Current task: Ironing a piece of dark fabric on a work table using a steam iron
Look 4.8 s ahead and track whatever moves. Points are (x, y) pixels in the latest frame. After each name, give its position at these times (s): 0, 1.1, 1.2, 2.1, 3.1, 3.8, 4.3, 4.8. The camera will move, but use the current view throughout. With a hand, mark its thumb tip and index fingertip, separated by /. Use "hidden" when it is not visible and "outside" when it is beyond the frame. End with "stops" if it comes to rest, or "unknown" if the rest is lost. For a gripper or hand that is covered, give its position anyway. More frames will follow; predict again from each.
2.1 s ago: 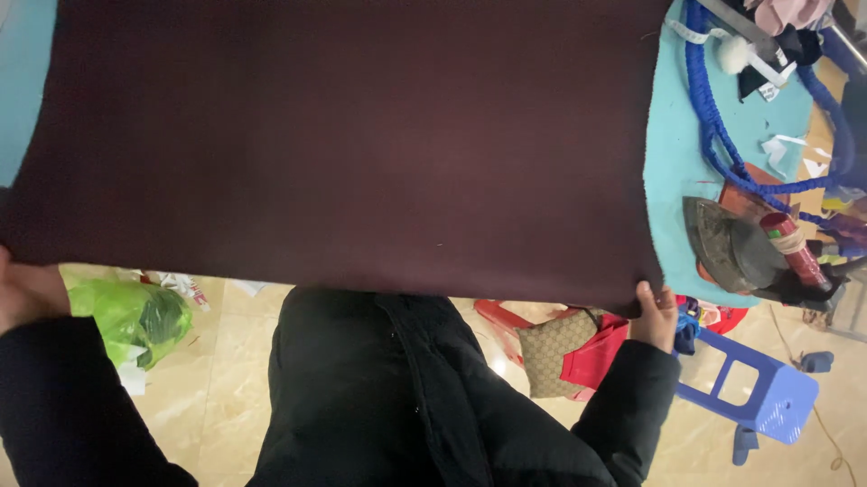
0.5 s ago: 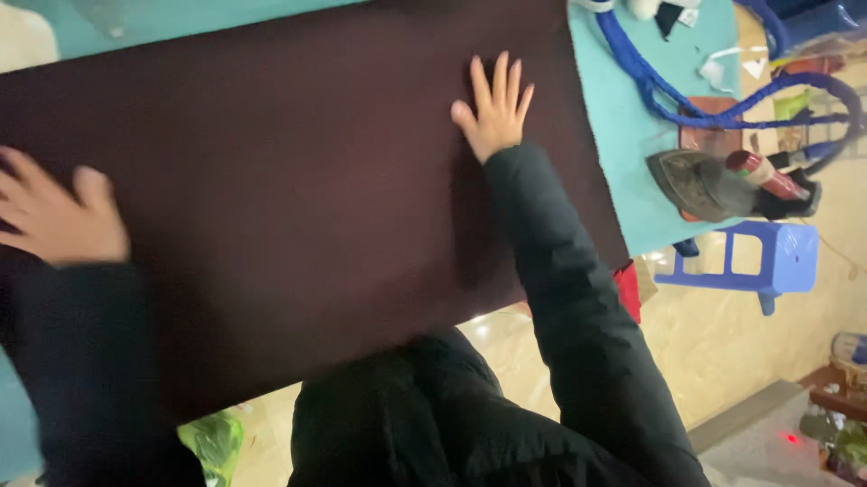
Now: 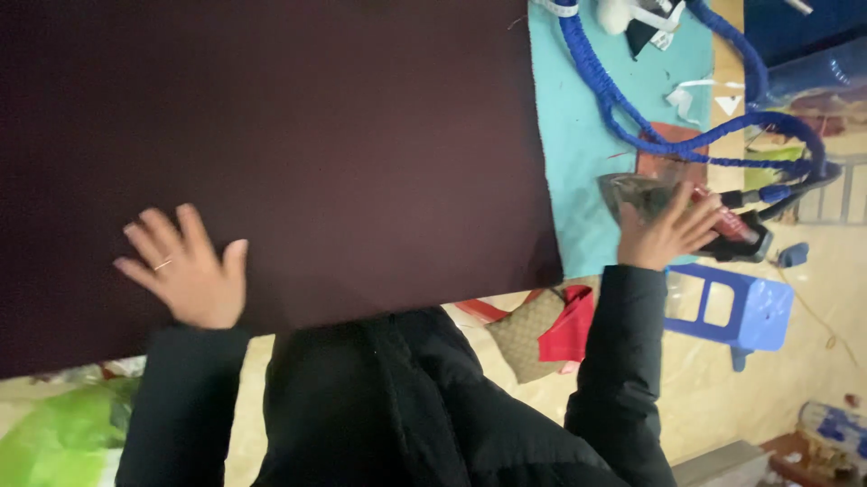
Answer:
steam iron with red handle and blue hose: (677, 214) (477, 245) (471, 226) (468, 103) (474, 36) (438, 249) (348, 81) (339, 76)
left hand: (251, 242)/(194, 207) (378, 253)/(354, 212) (379, 253)/(354, 213) (376, 250)/(350, 211) (378, 253)/(355, 216) (249, 256)/(193, 228) (210, 257)/(149, 234) (211, 257)/(153, 234)
right hand: (618, 202)/(682, 179) (460, 253)/(490, 229) (451, 230)/(488, 210) (441, 78)/(481, 57) outside (413, 258)/(449, 229) (307, 50)/(363, 29) (295, 42)/(349, 17)

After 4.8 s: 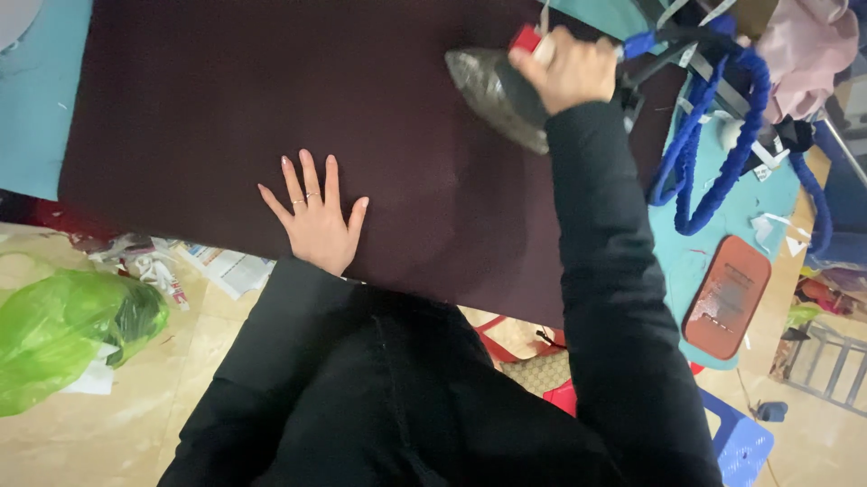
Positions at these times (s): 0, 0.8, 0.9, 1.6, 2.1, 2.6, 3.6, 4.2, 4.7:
steam iron with red handle and blue hose: (531, 92) (511, 117) (523, 73) (504, 178) (534, 179) (570, 69) (616, 174) (580, 176) (478, 208)
left hand: (366, 193)/(331, 155) (371, 196)/(346, 159) (370, 197)/(344, 160) (377, 196)/(348, 158) (439, 216)/(422, 173) (465, 237)/(457, 193) (462, 222)/(441, 180) (432, 218)/(410, 177) (260, 170)/(212, 136)
right hand: (511, 53)/(557, 51) (488, 91)/(536, 92) (503, 36)/(553, 37) (471, 162)/(520, 166) (497, 165)/(540, 163) (532, 57)/(573, 50) (597, 163)/(639, 161) (564, 165)/(611, 161) (448, 203)/(492, 190)

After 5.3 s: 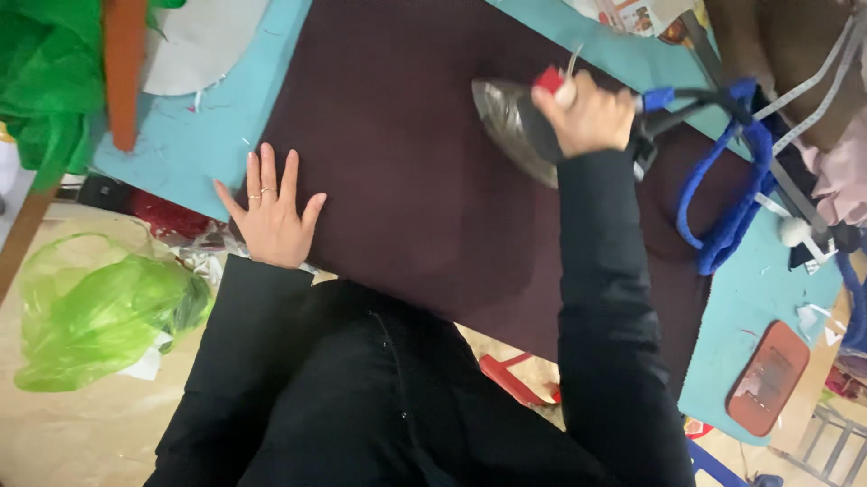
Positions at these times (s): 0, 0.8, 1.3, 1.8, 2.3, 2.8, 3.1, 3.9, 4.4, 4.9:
steam iron with red handle and blue hose: (553, 129) (408, 81) (393, 83) (386, 95) (395, 146) (405, 95) (419, 223) (450, 225) (469, 226) (544, 259)
left hand: (324, 190)/(291, 150) (281, 166)/(263, 146) (263, 165)/(259, 177) (263, 168)/(252, 169) (273, 170)/(253, 163) (274, 167)/(249, 146) (322, 172)/(292, 132) (381, 166)/(366, 124) (380, 163)/(362, 122) (380, 159)/(360, 121)
right hand: (534, 89)/(575, 97) (371, 48)/(419, 47) (354, 44)/(408, 48) (345, 68)/(397, 62) (350, 138)/(402, 117) (363, 64)/(407, 56) (372, 230)/(418, 200) unknown

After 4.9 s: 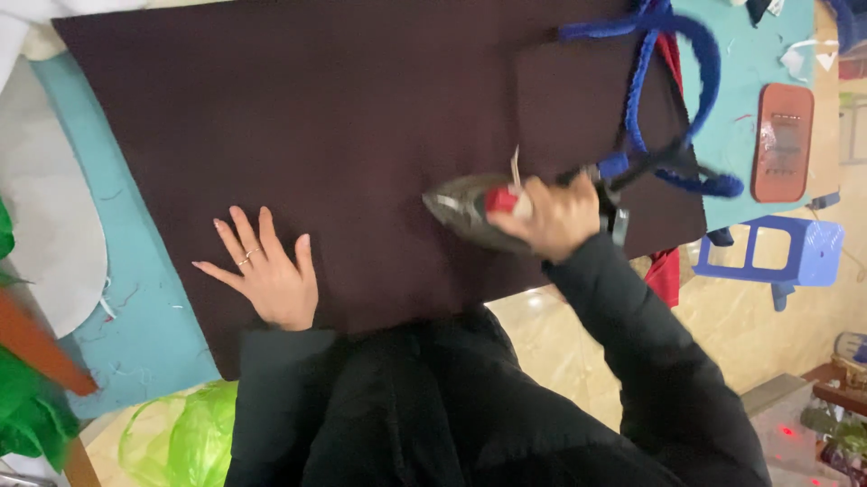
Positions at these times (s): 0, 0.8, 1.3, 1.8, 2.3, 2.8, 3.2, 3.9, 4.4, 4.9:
steam iron with red handle and blue hose: (515, 210) (496, 185) (549, 143) (579, 153) (606, 163) (584, 71) (579, 120) (567, 133) (649, 224) (655, 152)
left hand: (306, 232)/(262, 208) (306, 237)/(255, 211) (460, 246)/(440, 204) (502, 226)/(472, 194) (491, 208)/(444, 184) (485, 207)/(438, 188) (484, 206)/(448, 189) (480, 203)/(446, 190) (481, 201)/(443, 181) (491, 206)/(452, 186)
right hand: (488, 217)/(533, 205) (465, 188)/(509, 162) (524, 137)/(568, 118) unknown

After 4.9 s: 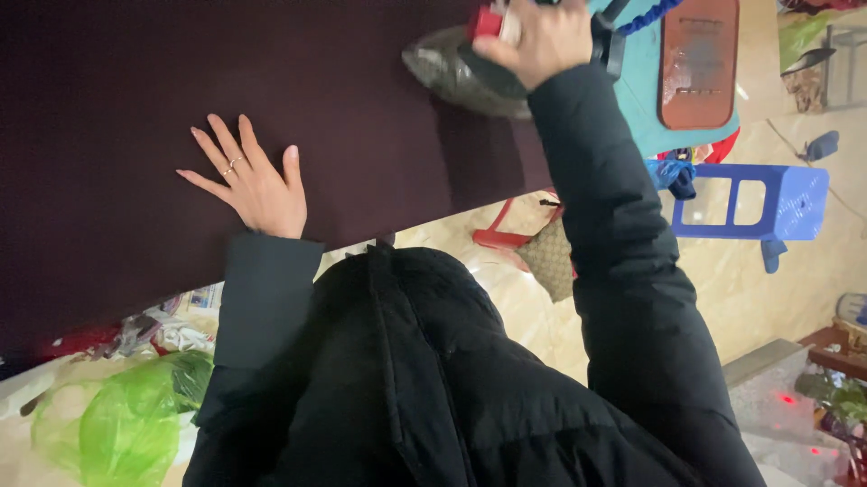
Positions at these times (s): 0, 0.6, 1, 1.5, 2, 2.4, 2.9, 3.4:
dark maroon fabric: (264, 122) (264, 122) (264, 122) (264, 122) (264, 122) (264, 122) (264, 122) (313, 95)
steam iron with red handle and blue hose: (499, 65) (494, 88) (500, 65) (609, 134) (704, 66) (723, 62) stops
left hand: (293, 138)/(240, 115) (356, 161)/(310, 127) (402, 150)/(357, 119) (396, 147)/(350, 119) (391, 149)/(345, 125) (353, 161)/(299, 155) (173, 324)/(134, 358) (119, 313)/(106, 318)
right hand: (469, 66)/(516, 39) (466, 79)/(514, 62) (468, 77)/(505, 32) (587, 112)/(604, 106) (717, 36)/(737, 36) (677, 53)/outside (440, 194)/(425, 166) (301, 310)/(292, 297)

